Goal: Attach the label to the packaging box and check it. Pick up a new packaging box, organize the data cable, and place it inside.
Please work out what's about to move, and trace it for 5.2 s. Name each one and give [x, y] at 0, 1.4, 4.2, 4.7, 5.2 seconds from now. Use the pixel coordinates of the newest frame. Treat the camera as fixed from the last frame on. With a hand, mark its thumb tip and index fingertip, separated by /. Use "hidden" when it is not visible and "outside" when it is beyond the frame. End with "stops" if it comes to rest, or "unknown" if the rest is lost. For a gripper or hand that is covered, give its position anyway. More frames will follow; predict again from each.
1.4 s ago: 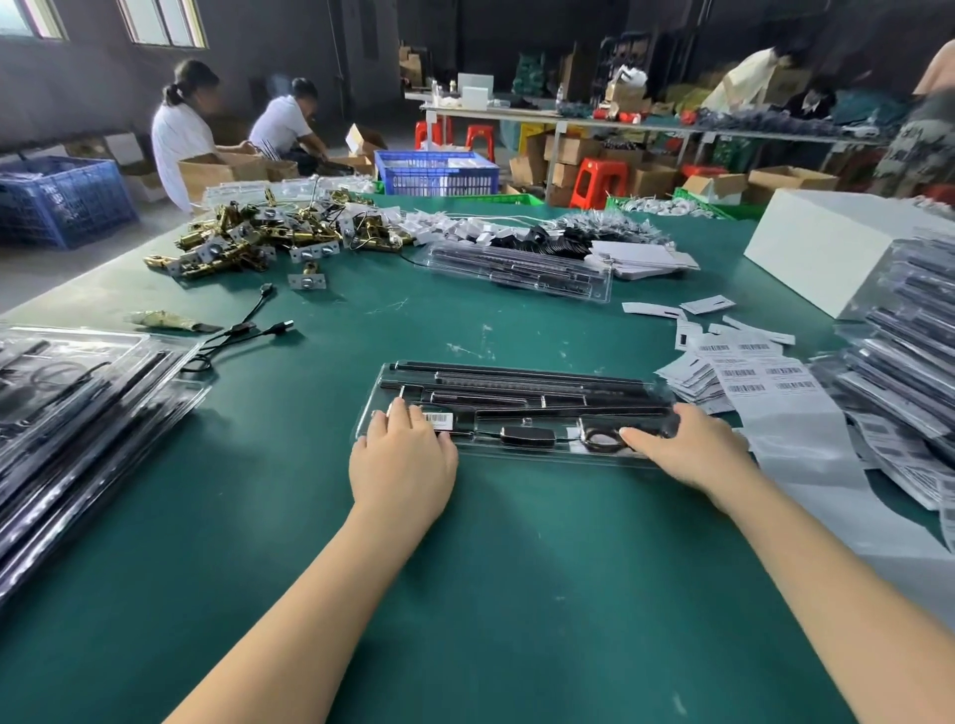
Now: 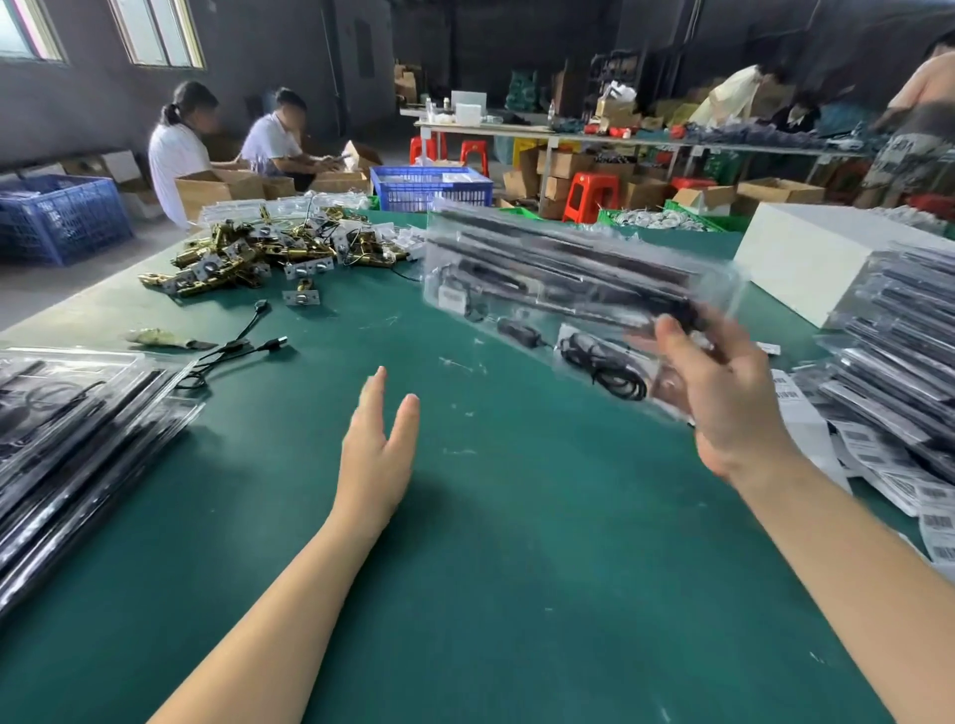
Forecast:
clear blister pack of black light bars: [575, 303] [555, 302] hidden hidden hidden
clear blister pack of black light bars: hidden hidden [132, 544] [77, 535] [86, 540]
clear blister pack with loose cord: [52, 396] [52, 396] [16, 496] outside outside
left hand: [406, 398]/[381, 369] [470, 431]/[447, 386] [71, 430]/[42, 432] [75, 429]/[38, 430] [55, 373]/[54, 380]
right hand: [654, 320]/[660, 298] [729, 321]/[700, 306] [380, 561]/[385, 528] [156, 550]/[307, 478] [167, 507]/[231, 477]

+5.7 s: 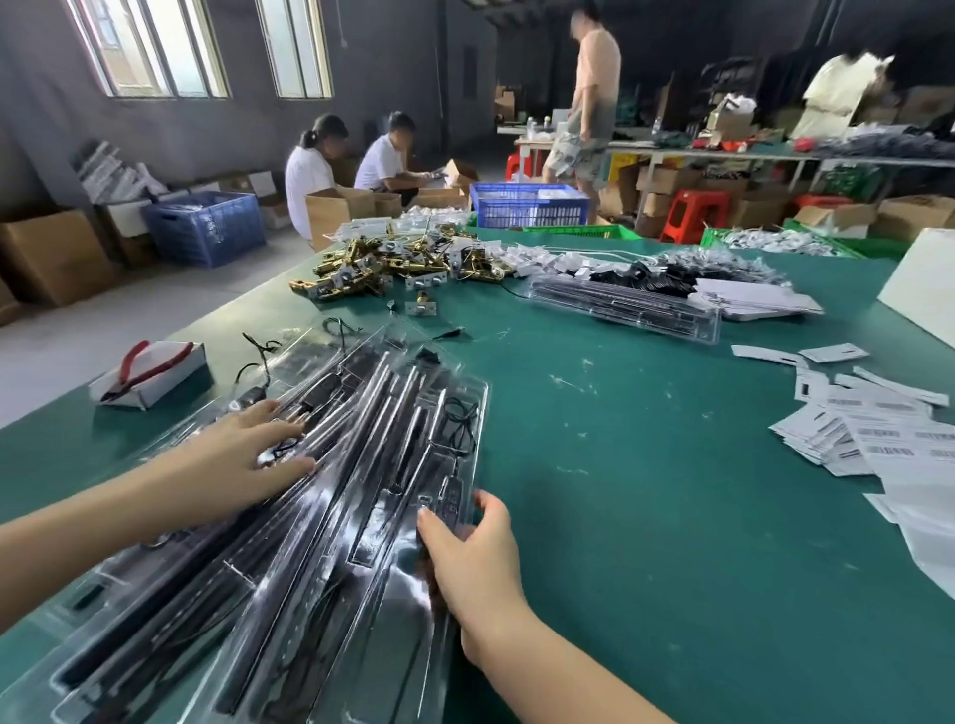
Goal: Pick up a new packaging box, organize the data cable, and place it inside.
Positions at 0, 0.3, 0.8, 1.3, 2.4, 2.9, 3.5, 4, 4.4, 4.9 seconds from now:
clear blister pack of black light bars: [358, 537] [430, 566] [694, 282] [662, 372] [577, 423] [564, 415] stops
black USB cable: hidden hidden [648, 514] [623, 548] [793, 401] [700, 382] [626, 410] [650, 426] [657, 431] [611, 437]
left hand: [315, 465]/[313, 425] [338, 497]/[352, 425] [390, 465]/[372, 397] [611, 418]/[617, 420] [636, 423]/[606, 336] [705, 386]/[705, 394] [632, 404]/[652, 423] [648, 403]/[664, 441] [668, 413]/[674, 446] [587, 386]/[617, 414]
right hand: [421, 504]/[459, 483] [493, 511]/[490, 522] [753, 265]/[746, 273] [700, 336]/[690, 347] [776, 410]/[756, 380] [802, 424]/[796, 423] [697, 443]/[689, 411] [679, 467]/[665, 414] [678, 467]/[671, 426] [644, 478]/[667, 468]

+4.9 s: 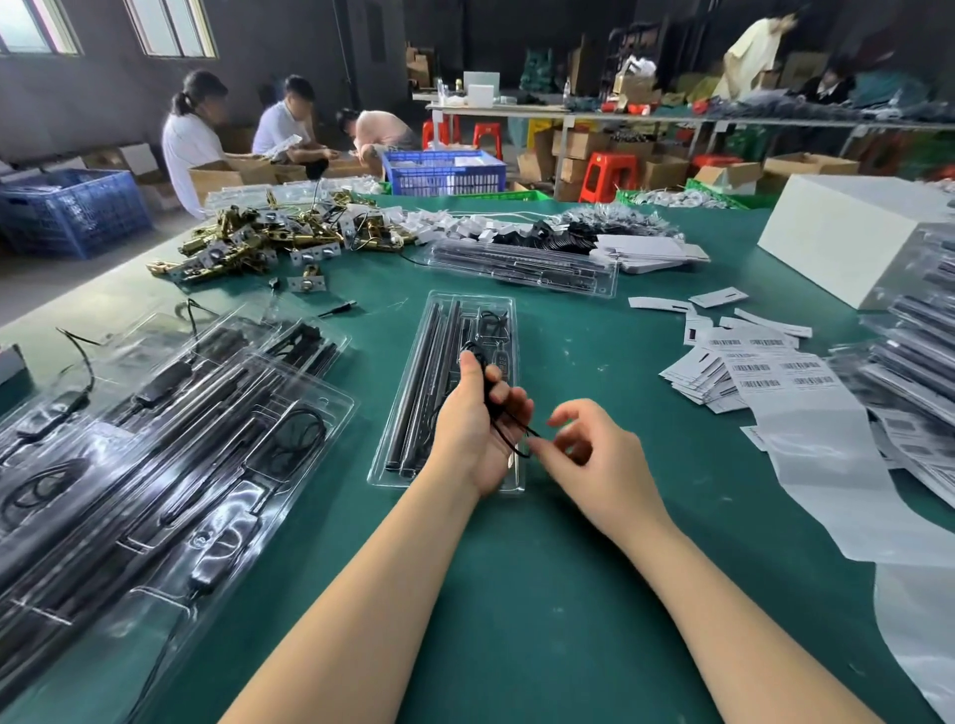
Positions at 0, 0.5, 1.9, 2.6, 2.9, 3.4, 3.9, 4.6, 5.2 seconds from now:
clear blister pack of black light bars: [451, 381] [451, 381] [451, 381] [451, 381] [474, 412] stops
black USB cable: [494, 400] [575, 399] [579, 421] [623, 390] [626, 386] [614, 386] [611, 388] [609, 400] [581, 410]
left hand: [468, 348]/[498, 375] [573, 382]/[573, 423] [584, 420]/[561, 423] [544, 406]/[545, 402] [574, 412]/[593, 392] [590, 411]/[602, 393] [604, 413]/[615, 387] [593, 426]/[580, 443] [582, 423]/[592, 428]
right hand: [530, 439]/[551, 426] [595, 409]/[599, 387] [592, 433]/[578, 407] [626, 407]/[623, 435] [623, 401]/[609, 430] [611, 401]/[589, 419] [606, 401]/[598, 435] [605, 397]/[580, 441] [605, 447]/[582, 390]

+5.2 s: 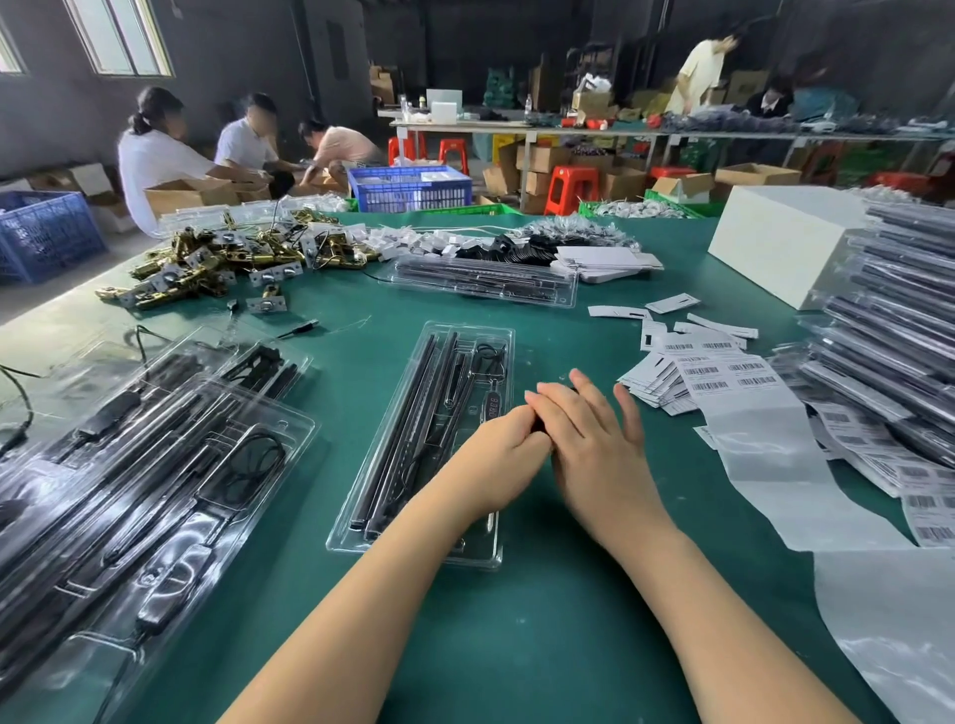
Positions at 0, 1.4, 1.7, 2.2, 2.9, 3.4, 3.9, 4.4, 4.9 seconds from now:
clear blister pack of black light bars: [433, 428] [482, 407] [481, 407] [483, 409] [459, 420] stops
black USB cable: [539, 419] [592, 416] [583, 419] [595, 423] [592, 407] [550, 416] [550, 430] [550, 436] [561, 442]
left hand: [540, 433]/[550, 437] [542, 511]/[533, 513] [518, 481]/[515, 492] [532, 499]/[523, 502] [541, 429]/[527, 414] [529, 414]/[534, 419] [530, 425]/[541, 425] [531, 431]/[538, 433] [534, 428]/[543, 426]
right hand: [565, 454]/[540, 400] [586, 421]/[589, 441] [578, 428]/[583, 454] [587, 432]/[593, 455] [588, 421]/[587, 401] [560, 422]/[539, 423] [556, 433]/[542, 412] [537, 443]/[534, 423] [540, 453]/[557, 455]

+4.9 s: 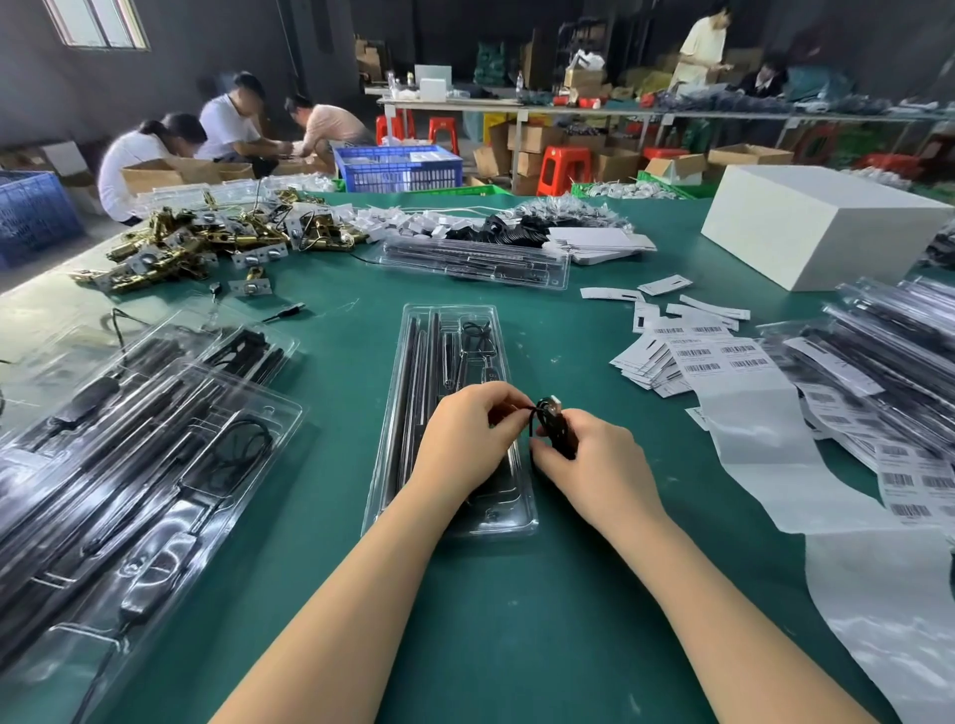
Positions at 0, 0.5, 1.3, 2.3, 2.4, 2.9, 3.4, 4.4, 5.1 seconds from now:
black USB cable: [554, 425] [584, 411] [591, 407] [568, 415] [566, 416] [570, 415] [514, 461] [504, 473] [500, 472]
left hand: [526, 412]/[535, 409] [540, 420]/[555, 410] [581, 441]/[560, 425] [530, 458]/[509, 408] [521, 494]/[498, 428] [512, 492]/[491, 470] [493, 479]/[491, 450] [513, 503]/[497, 454] [515, 493]/[492, 456]
right hand: [532, 436]/[549, 438] [569, 396]/[567, 418] [575, 391]/[576, 426] [558, 401]/[553, 415] [554, 404]/[548, 415] [560, 408]/[550, 416] [496, 446]/[504, 453] [528, 436]/[526, 415] [493, 461]/[507, 419]

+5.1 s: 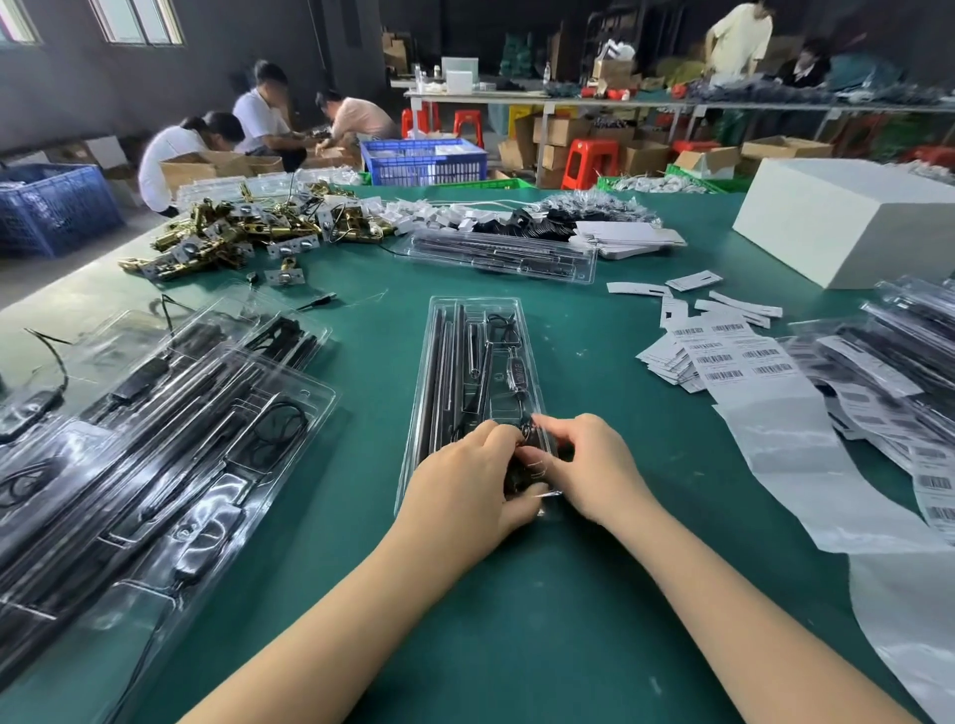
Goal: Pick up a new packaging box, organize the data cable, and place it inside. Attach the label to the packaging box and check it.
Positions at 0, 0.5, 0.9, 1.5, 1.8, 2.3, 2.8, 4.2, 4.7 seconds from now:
black USB cable: [525, 460] [521, 442] [521, 455] [523, 456] [522, 457] [520, 457] [516, 445] [505, 458] [508, 464]
long strip of barcode labels: [786, 428] [786, 428] [773, 452] [764, 454] [737, 449] stops
small white label card: hidden hidden hidden hidden hidden [773, 407] [748, 327] [530, 429] [517, 417]
left hand: [541, 480]/[518, 444] [518, 462]/[513, 438] [512, 462]/[523, 413] [508, 494]/[533, 445] [507, 486]/[531, 439] [511, 488]/[532, 437] [512, 452]/[497, 432] [532, 459]/[500, 433] [530, 451]/[507, 438]
right hand: [518, 449]/[533, 409] [650, 370]/[641, 345] [708, 406]/[747, 380] [808, 386]/[806, 367] [788, 398]/[781, 394] [749, 396]/[781, 421] [781, 299]/[789, 287] [532, 410]/[548, 397] [521, 413]/[539, 387]

